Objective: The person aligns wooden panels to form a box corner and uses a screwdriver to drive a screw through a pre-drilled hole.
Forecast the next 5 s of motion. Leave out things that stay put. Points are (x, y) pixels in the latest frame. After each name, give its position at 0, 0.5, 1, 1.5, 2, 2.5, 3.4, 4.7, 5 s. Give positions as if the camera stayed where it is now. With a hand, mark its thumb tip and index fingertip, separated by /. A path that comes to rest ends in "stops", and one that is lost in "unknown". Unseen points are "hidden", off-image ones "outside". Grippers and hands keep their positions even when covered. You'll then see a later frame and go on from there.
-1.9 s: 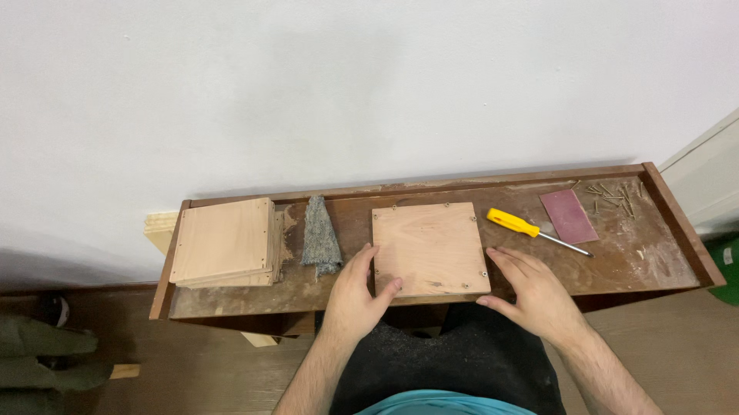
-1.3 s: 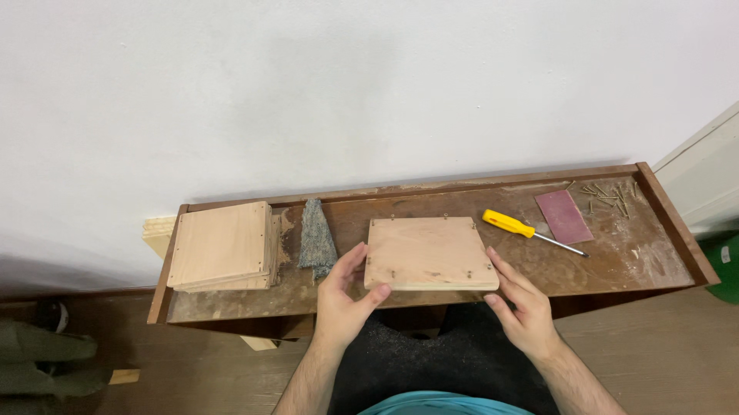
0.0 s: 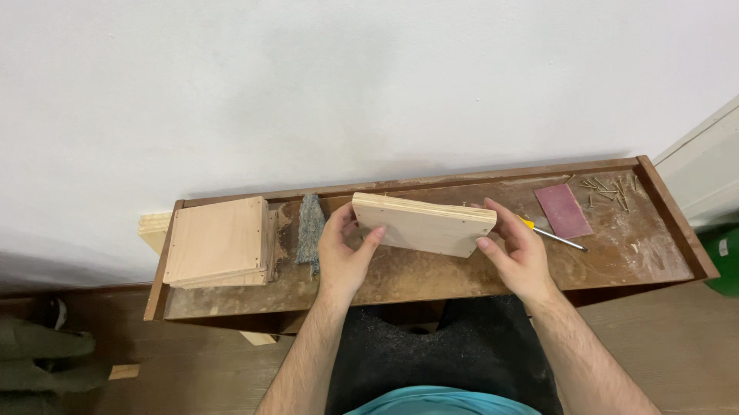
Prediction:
plywood panel with protruding screws: (423, 225) (423, 225) (423, 225) (424, 224) (423, 223) (425, 213) (450, 211) stops
right hand: (479, 240)/(490, 202) (478, 241)/(488, 206) (484, 234)/(487, 207) (459, 256)/(466, 233) (464, 255)/(470, 244) (486, 248)/(488, 230) (479, 224)/(488, 220) (466, 261)/(489, 236) (468, 263)/(486, 247)

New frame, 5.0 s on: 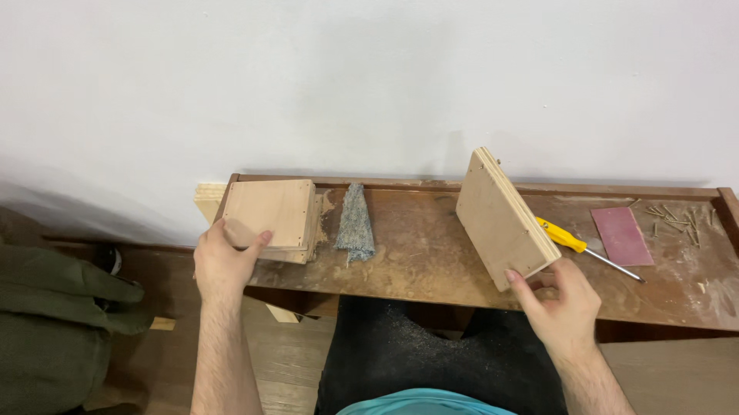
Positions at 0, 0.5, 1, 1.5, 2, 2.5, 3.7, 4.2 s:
plywood panel with pre-drilled holes: (267, 213) (267, 212) (261, 212) (318, 211) (357, 225) (377, 233) (416, 255) (403, 244)
left hand: (269, 232)/(217, 221) (271, 234)/(222, 226) (234, 220)/(222, 221) (299, 239)/(292, 221) (329, 244)/(330, 227) (367, 279)/(355, 237) (391, 296)/(392, 276) (350, 249)/(369, 235)

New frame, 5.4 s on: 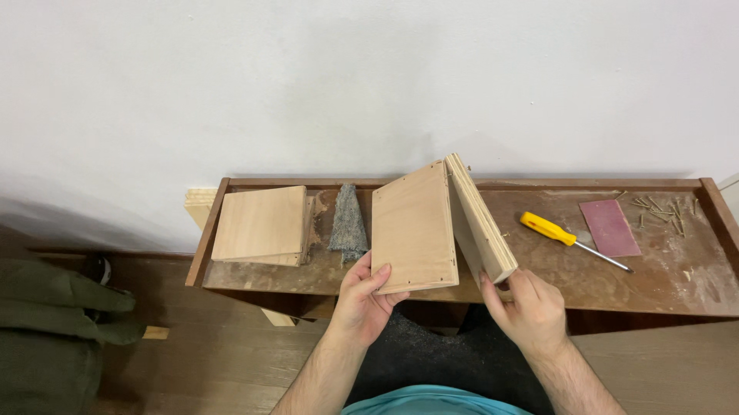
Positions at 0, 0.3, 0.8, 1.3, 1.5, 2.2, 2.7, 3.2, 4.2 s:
right hand: (486, 273)/(510, 297) (486, 274)/(506, 294) (483, 274)/(505, 294) (483, 276)/(505, 293) (481, 278)/(503, 294) (470, 281)/(497, 296) (468, 279)/(495, 297) (466, 279)/(493, 295) (477, 169)/(468, 139)

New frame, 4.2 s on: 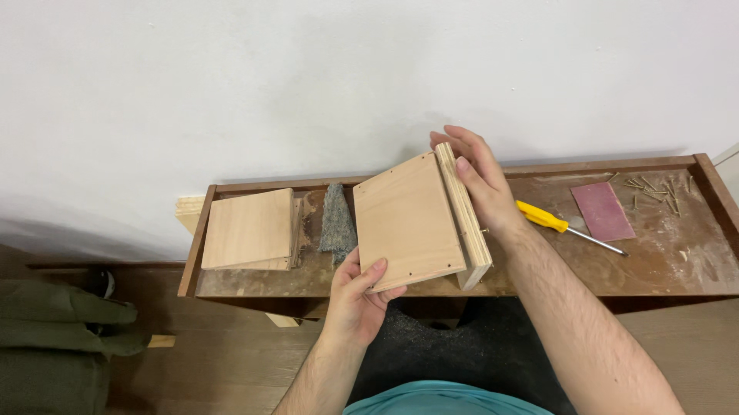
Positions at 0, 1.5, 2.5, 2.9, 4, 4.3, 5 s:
plywood panel with pre-drilled holes: (409, 222) (406, 223) (397, 213) (402, 209) (401, 206) stops
left hand: (385, 263)/(384, 238) (384, 267)/(385, 242) (373, 244)/(368, 221) (387, 234)/(375, 217) (386, 231)/(376, 216) stops
right hand: (460, 162)/(450, 131) (460, 149)/(435, 157) (472, 146)/(436, 154) (476, 145)/(444, 152) (485, 146)/(440, 145) (474, 145)/(433, 152) (472, 143)/(436, 159)

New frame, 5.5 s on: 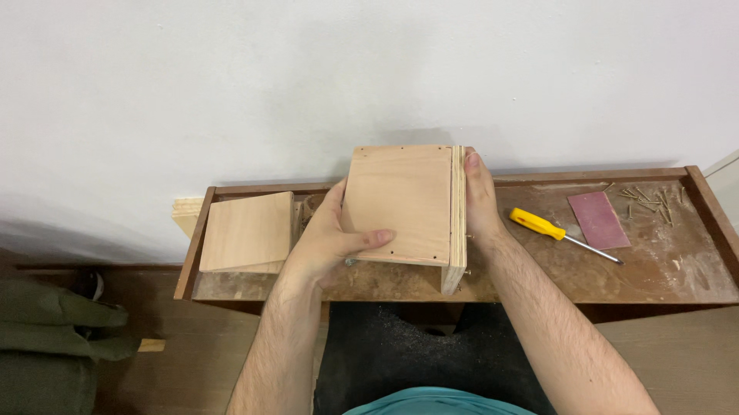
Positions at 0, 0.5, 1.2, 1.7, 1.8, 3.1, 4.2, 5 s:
yellow-handled screwdriver: (561, 235) (561, 235) (561, 235) (557, 234) (557, 233) (567, 258) (561, 262) (561, 260)
left hand: (396, 233)/(365, 188) (394, 193)/(381, 179) (395, 199)/(370, 180) (397, 193)/(378, 178) stops
right hand: (474, 152)/(441, 161) (487, 157)/(449, 160) (495, 159)/(488, 144) (535, 240)/(549, 218) (521, 236)/(534, 213) (621, 276)/(639, 264) (608, 291)/(613, 265) (603, 286)/(614, 259)

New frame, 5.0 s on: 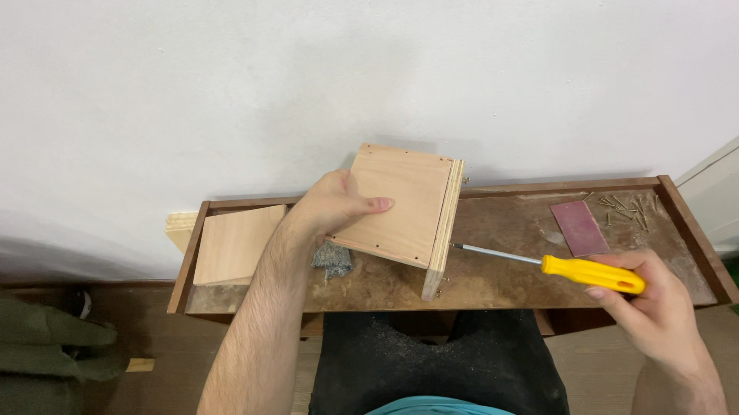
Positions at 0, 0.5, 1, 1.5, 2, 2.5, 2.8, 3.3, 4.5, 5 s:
plywood panel with protruding screws: (447, 224) (446, 224) (449, 225) (446, 224) (451, 225) (450, 225) (453, 226) (455, 226) (461, 232) (467, 235)
plywood panel with pre-drilled holes: (394, 204) (393, 207) (395, 206) (393, 207) (398, 206) (397, 206) (400, 206) (402, 207) (407, 210) (414, 211)
yellow-handled screwdriver: (550, 265) (548, 267) (552, 266) (546, 268) (550, 270) (549, 269) (552, 273) (554, 275) (555, 287) (561, 293)
left hand: (392, 203)/(378, 192) (392, 205)/(382, 191) (395, 205)/(381, 192) (393, 205)/(380, 191) (398, 205)/(378, 190) (397, 205)/(375, 191) (399, 206)/(378, 190) (401, 205)/(379, 192) (406, 211)/(388, 188) (410, 216)/(398, 191)
right hand: (591, 290)/(600, 263) (589, 290)/(596, 265) (593, 288)/(601, 264) (589, 294)/(601, 265) (593, 273)/(587, 283) (586, 291)/(588, 267) (595, 280)/(589, 285) (573, 301)/(581, 274) (571, 286)/(569, 307) (559, 310)/(568, 292)

